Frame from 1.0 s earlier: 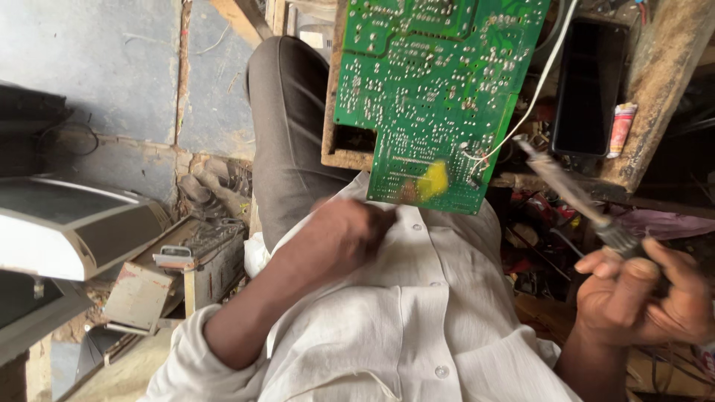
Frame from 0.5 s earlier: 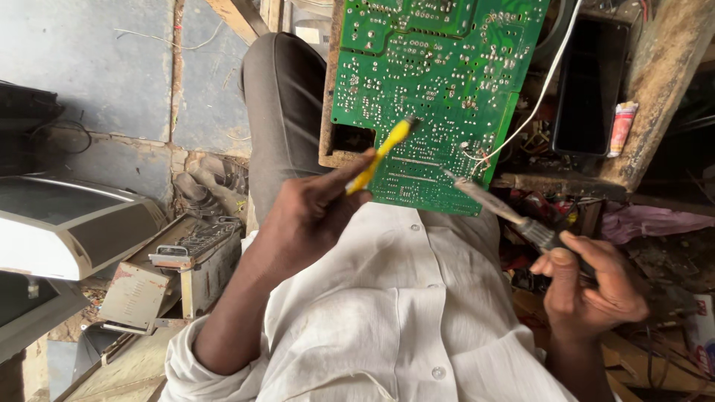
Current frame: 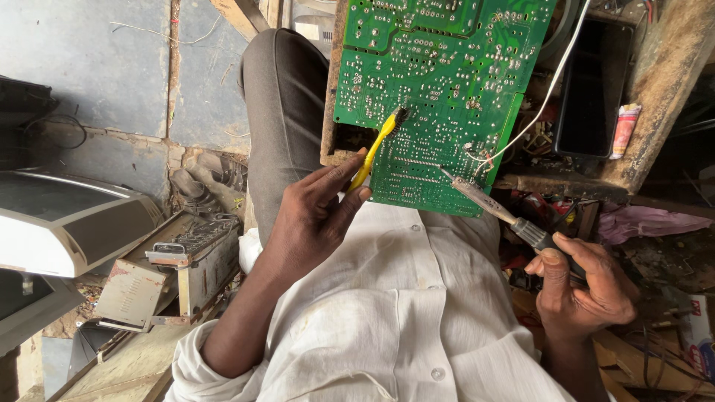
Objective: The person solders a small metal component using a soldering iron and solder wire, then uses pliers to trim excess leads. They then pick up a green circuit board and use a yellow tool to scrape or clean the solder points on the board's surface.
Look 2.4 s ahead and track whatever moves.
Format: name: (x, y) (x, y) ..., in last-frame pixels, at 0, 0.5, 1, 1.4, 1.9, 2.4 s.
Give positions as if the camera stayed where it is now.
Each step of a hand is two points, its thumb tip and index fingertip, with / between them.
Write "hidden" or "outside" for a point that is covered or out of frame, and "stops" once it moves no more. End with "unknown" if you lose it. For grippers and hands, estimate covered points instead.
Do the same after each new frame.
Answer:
right hand: (550, 242)/(558, 238) (550, 244)/(564, 236) (551, 242)/(563, 235) (555, 244)/(569, 234) (551, 243)/(567, 236) (556, 235)/(573, 225)

